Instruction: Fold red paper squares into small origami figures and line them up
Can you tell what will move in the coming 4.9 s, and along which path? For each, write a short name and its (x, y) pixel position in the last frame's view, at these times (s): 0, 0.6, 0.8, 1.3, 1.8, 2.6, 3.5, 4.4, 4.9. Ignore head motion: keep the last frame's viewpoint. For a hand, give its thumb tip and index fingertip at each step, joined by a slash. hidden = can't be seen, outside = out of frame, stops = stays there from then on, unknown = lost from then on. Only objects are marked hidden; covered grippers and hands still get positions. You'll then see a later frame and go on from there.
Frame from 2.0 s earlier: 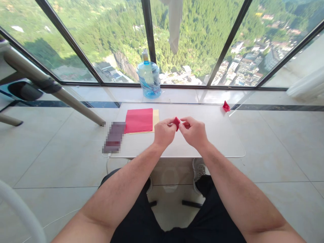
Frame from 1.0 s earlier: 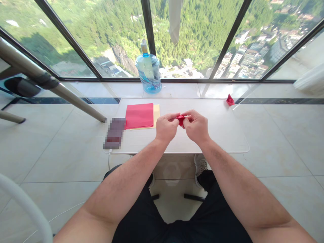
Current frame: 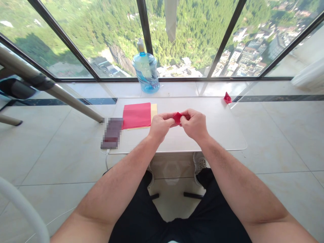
red origami paper boat: (178, 118) (176, 119) (177, 119) (178, 118) (177, 114) (175, 112) (177, 112) (176, 115) (178, 119)
left hand: (179, 120)/(180, 116) (176, 119)/(176, 112) (177, 120)/(178, 114) (177, 119)/(181, 115) (178, 117)/(178, 112) (171, 111)/(172, 110) (174, 113)/(175, 110) (175, 114)/(175, 111) (180, 118)/(178, 115)
right hand: (183, 118)/(179, 117) (181, 117)/(177, 117) (182, 118)/(178, 117) (181, 119)/(181, 117) (180, 115)/(182, 114) (176, 118)/(172, 114) (176, 120)/(171, 111) (179, 116)/(175, 115) (181, 116)/(178, 118)

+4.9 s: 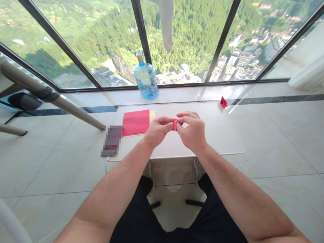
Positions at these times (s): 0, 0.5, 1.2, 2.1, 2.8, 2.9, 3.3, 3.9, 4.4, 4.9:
red origami paper boat: (175, 125) (174, 124) (172, 118) (170, 119) (168, 119) (169, 119) (168, 121) (172, 120) stops
left hand: (176, 124)/(174, 121) (174, 123)/(173, 119) (172, 123)/(172, 116) (168, 119)/(168, 117) (167, 117)/(166, 116) (168, 118)/(167, 116) (168, 122)/(167, 117) (171, 121)/(170, 120) (174, 121)/(171, 121) (176, 123)/(173, 126)
right hand: (177, 122)/(174, 124) (178, 122)/(175, 125) (170, 124)/(170, 123) (171, 125)/(168, 124) (169, 126)/(166, 125) (170, 126)/(166, 125) (168, 128)/(175, 119) (173, 124)/(172, 118) (173, 122)/(175, 123) (174, 122)/(175, 122)

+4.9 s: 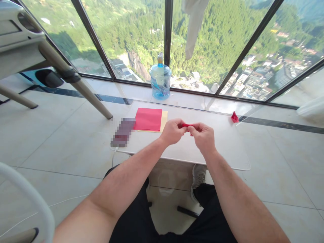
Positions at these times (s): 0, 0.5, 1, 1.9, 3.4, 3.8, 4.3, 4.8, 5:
left hand: (190, 128)/(187, 130) (189, 126)/(187, 125) (190, 130)/(189, 123) (191, 130)/(188, 125) (191, 128)/(183, 124) (190, 129)/(184, 129) stops

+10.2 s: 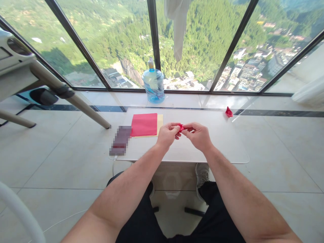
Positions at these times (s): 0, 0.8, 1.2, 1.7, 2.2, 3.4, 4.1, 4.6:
left hand: (182, 126)/(181, 125) (181, 127)/(179, 129) (180, 127)/(179, 129) (180, 126)/(179, 127) (171, 117)/(170, 119) (183, 127)/(180, 124) (184, 126)/(181, 127) (182, 124)/(181, 127)
right hand: (182, 131)/(182, 128) (185, 129)/(187, 130) (189, 133)/(186, 131) (181, 134)/(182, 133) (183, 132)/(184, 131) (181, 129)/(184, 123) (183, 127)/(184, 127) (183, 126)/(184, 127)

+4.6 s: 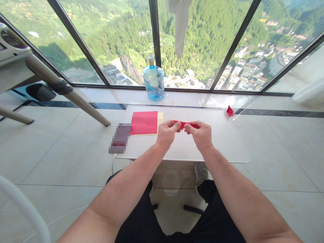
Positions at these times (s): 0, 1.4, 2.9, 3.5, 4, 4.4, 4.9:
red origami paper boat: (183, 125) (181, 127) (181, 129) (181, 129) (180, 127) (177, 126) (176, 124)
left hand: (183, 122)/(182, 125) (182, 122)/(182, 120) (176, 128)/(178, 122) (176, 129)/(179, 123) (176, 125)/(179, 123) (173, 119)/(175, 121) (171, 117)/(173, 120)
right hand: (184, 124)/(185, 125) (183, 128)/(181, 128) (182, 131)/(181, 130) (183, 132)/(181, 129) (181, 131)/(180, 129) (181, 132)/(178, 133) (184, 132)/(181, 135)

